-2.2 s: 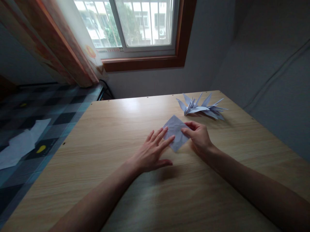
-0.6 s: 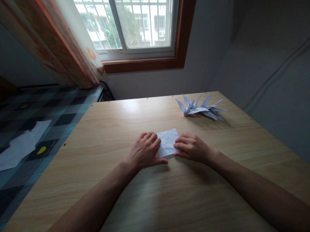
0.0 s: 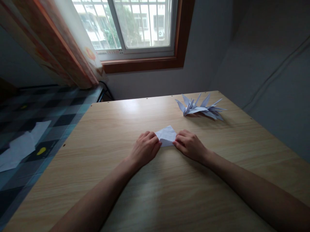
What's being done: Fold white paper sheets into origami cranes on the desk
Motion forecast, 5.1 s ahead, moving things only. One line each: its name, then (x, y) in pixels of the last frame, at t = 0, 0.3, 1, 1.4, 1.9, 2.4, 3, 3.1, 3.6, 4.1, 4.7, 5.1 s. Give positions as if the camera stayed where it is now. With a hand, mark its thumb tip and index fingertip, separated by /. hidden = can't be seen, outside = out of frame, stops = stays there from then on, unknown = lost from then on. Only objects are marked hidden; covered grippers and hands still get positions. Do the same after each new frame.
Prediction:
white origami paper: (166, 137) (166, 136) (170, 137) (169, 139) (168, 141) (169, 141) (170, 141) (170, 140) (170, 141) (169, 139) (168, 139) (167, 138)
left hand: (161, 143)/(158, 146) (161, 143)/(162, 141) (169, 157)/(168, 144) (163, 150)/(165, 142) (164, 157)/(167, 145) (168, 159)/(167, 143) (168, 162)/(166, 142) (168, 162)/(166, 143) (168, 160)/(165, 143) (167, 161)/(164, 144) (165, 149)/(162, 148) (166, 150)/(161, 149)
right hand: (174, 142)/(176, 145) (174, 142)/(172, 144) (180, 156)/(178, 161) (163, 169)/(162, 171) (176, 144)/(174, 147) (173, 148)/(173, 152) (179, 147)/(174, 144) (179, 146)/(174, 143) (174, 148)/(173, 137) (180, 161)/(174, 143) (179, 150)/(175, 147) (176, 148)/(177, 151)

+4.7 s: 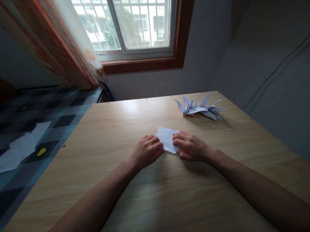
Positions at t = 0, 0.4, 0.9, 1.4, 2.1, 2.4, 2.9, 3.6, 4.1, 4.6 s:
left hand: (165, 150)/(162, 149) (165, 150)/(161, 150) (159, 142)/(156, 146) (164, 146)/(160, 148) (161, 143)/(171, 138) (160, 142)/(168, 133) (154, 141)/(167, 141) (159, 145)/(159, 143) (161, 158)/(161, 145) (159, 143)/(159, 141)
right hand: (179, 150)/(174, 148) (176, 148)/(176, 152) (180, 150)/(179, 152) (164, 152)/(163, 146) (163, 155)/(163, 148) (164, 156)/(161, 147) (168, 148)/(166, 149) (173, 144)/(170, 145) (173, 146)/(169, 147) (173, 151)/(170, 150)

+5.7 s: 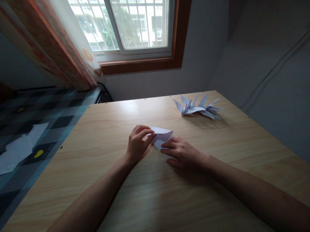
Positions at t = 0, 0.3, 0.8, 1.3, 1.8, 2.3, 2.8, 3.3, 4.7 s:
white origami paper: (162, 137) (160, 138) (158, 137) (165, 133) (167, 134) (170, 133) (173, 136) (171, 137) (168, 145)
left hand: (154, 135)/(154, 134) (153, 133)/(154, 135) (148, 129)/(150, 132) (162, 147)/(163, 143) (160, 150)/(161, 150) (163, 152)/(166, 153) (164, 154)/(171, 152) (170, 161)/(172, 155) (163, 151)/(167, 144)
right hand: (167, 161)/(161, 153) (167, 164)/(159, 156) (166, 165)/(159, 157) (164, 157)/(163, 146) (172, 145)/(171, 148) (171, 142)/(168, 142) (176, 132)/(183, 113) (176, 129)/(176, 130) (165, 161)/(170, 137)

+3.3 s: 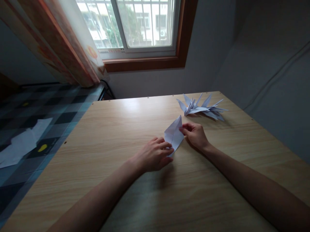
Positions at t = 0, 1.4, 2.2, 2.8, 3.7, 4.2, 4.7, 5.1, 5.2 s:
white origami paper: (174, 136) (170, 143) (169, 149) (167, 146) (166, 144) stops
left hand: (172, 159)/(174, 153) (166, 149)/(169, 142) (163, 143)/(165, 140) (159, 140)/(160, 134) (159, 134)/(160, 132) (157, 141)/(160, 143) (161, 143)/(159, 134) (159, 139)/(159, 141) (158, 139)/(159, 142)
right hand: (179, 128)/(179, 129) (167, 160)/(172, 136) (175, 154)/(175, 150) (173, 141)/(173, 138) (175, 137)/(173, 137) (177, 138)/(172, 140) (173, 140)/(173, 134) (175, 138)/(174, 133) (176, 138)/(173, 134)

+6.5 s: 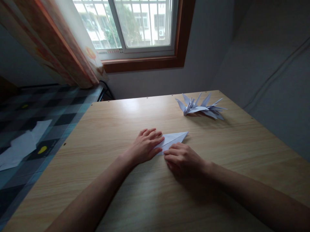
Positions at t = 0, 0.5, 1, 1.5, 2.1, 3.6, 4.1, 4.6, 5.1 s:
left hand: (161, 149)/(165, 140) (158, 144)/(162, 141) (164, 145)/(163, 147) (164, 144)/(168, 144) (168, 151)/(168, 145) (167, 150)/(170, 143) (168, 151)/(168, 149) (165, 144)/(166, 135) (163, 145)/(167, 139)
right hand: (167, 161)/(167, 164) (171, 150)/(171, 153) (173, 143)/(173, 147) (171, 144)/(169, 146) (173, 138)/(170, 132) (174, 139)/(176, 140) (175, 144)/(172, 136) (173, 140)/(171, 144) (173, 145)/(170, 147)

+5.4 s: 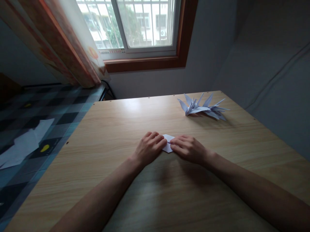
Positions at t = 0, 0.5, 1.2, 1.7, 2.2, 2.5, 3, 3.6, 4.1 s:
left hand: (163, 145)/(164, 145) (166, 151)/(164, 151) (164, 144)/(162, 147) (163, 149)/(169, 147) (165, 150)/(171, 146) (165, 151)/(171, 146) (165, 151)/(171, 145) (168, 147)/(169, 147) (166, 144)/(163, 142)
right hand: (174, 148)/(172, 151) (173, 152)/(176, 152) (172, 143)/(174, 145) (175, 142)/(174, 144) (174, 137)/(169, 133) (174, 138)/(167, 131) (175, 137)/(172, 139) (174, 141)/(170, 140) (175, 142)/(173, 137)

